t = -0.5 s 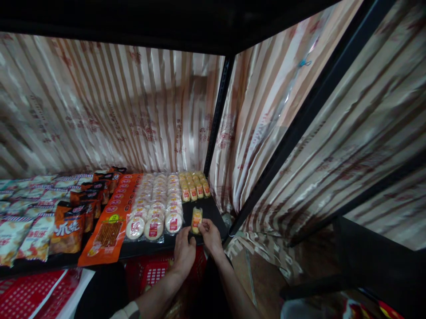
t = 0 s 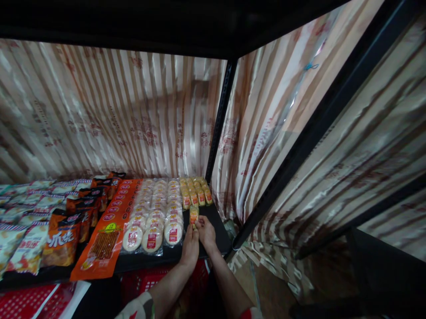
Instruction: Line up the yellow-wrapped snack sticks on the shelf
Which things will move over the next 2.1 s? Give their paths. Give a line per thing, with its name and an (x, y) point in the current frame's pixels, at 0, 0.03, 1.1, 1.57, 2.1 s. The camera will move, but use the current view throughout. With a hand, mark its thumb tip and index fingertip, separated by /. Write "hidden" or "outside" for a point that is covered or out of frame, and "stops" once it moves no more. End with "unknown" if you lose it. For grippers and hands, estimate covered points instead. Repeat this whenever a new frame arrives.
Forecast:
yellow-wrapped snack stick: (194, 215) (193, 215) (188, 206) stops
left hand: (195, 230)/(192, 225) (194, 229)/(192, 224) (192, 215)/(192, 212) unknown
right hand: (197, 222)/(196, 220) (197, 221)/(196, 219) (194, 215)/(192, 209) (195, 217)/(191, 211) (197, 224)/(193, 215)

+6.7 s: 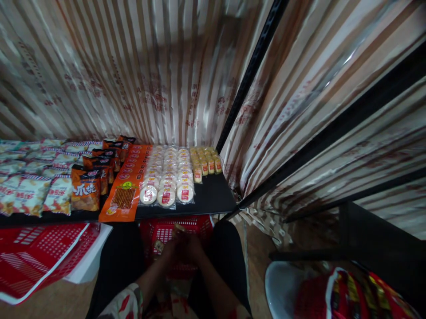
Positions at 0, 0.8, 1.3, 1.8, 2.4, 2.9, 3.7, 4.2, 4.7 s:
yellow-wrapped snack stick: hidden (192, 240) (200, 236) (205, 229) (208, 222) (209, 218) (208, 209) (212, 201) (213, 190)
right hand: (183, 242)/(179, 243) (196, 229)/(190, 226) (203, 225)/(201, 222) (211, 219)/(210, 215) (219, 216)/(217, 212) (220, 218)/(217, 214) (210, 216)/(211, 209) (213, 209)/(213, 202) (214, 196)/(215, 191)

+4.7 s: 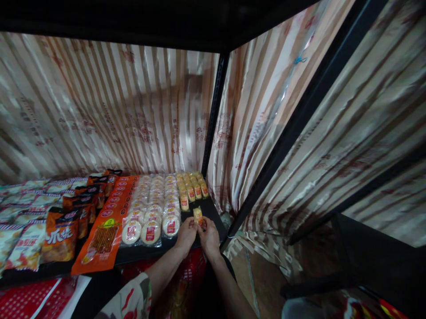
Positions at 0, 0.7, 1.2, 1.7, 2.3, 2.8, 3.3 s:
yellow-wrapped snack stick: (198, 217) (196, 203) (193, 200) stops
left hand: (196, 225)/(199, 220) (194, 215)/(191, 207) (193, 214)/(190, 206) unknown
right hand: (199, 225)/(200, 218) (196, 207)/(198, 204) (195, 204)/(197, 200) (195, 205)/(196, 201) (196, 208)/(195, 205) (197, 221)/(194, 215) (188, 244)/(184, 237)

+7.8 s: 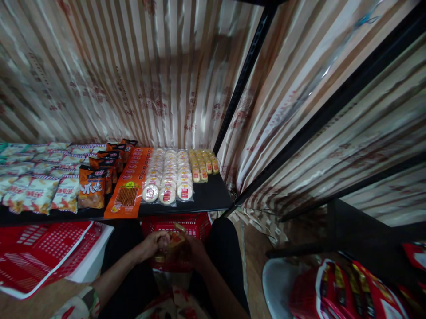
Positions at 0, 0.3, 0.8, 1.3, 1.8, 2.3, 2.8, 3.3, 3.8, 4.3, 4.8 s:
yellow-wrapped snack stick: (174, 241) (176, 241) (180, 238) (193, 228) (200, 219) (205, 209) (213, 199) (217, 190) (217, 181) (214, 175) (211, 173)
left hand: (172, 244)/(167, 245) (169, 241)/(167, 244) (173, 234)/(172, 236) (187, 219)/(187, 215) (199, 209)/(195, 208) (205, 207)/(204, 201) (212, 196)/(213, 191) (213, 189)/(215, 184) (214, 186)/(213, 180) (211, 184)/(209, 178) (211, 183)/(210, 178)

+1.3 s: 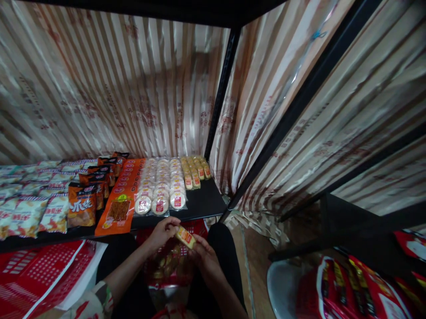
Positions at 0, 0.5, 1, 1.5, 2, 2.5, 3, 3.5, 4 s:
yellow-wrapped snack stick: (186, 237) (193, 227) (198, 216) (205, 205) (209, 195) (209, 186) (207, 180) (203, 178) (203, 177)
left hand: (179, 228)/(179, 224) (190, 217)/(187, 216) (196, 214)/(196, 208) (203, 203)/(204, 196) (205, 195)/(206, 189) (205, 191)/(205, 185) stops
right hand: (193, 244)/(193, 237) (198, 235)/(198, 231) (201, 226)/(201, 221) (205, 212)/(207, 203) (209, 198)/(211, 192) (209, 191)/(211, 185) (207, 184)/(210, 179) stops

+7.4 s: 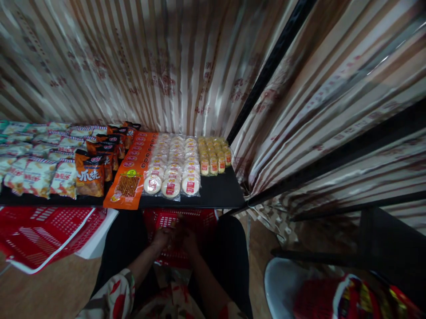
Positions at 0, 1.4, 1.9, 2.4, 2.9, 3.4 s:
yellow-wrapped snack stick: hidden (178, 237) (184, 234) (187, 235) (190, 233) (195, 232)
left hand: (172, 234)/(174, 235) (169, 238)/(171, 236) (176, 230)/(178, 231) (182, 232)/(184, 228) (181, 234)/(186, 223) (191, 231)/(189, 228)
right hand: (178, 235)/(176, 231) (186, 243)/(180, 232) (187, 242)/(183, 233) (192, 243)/(186, 232) (199, 236)/(197, 226) (203, 227)/(203, 217)

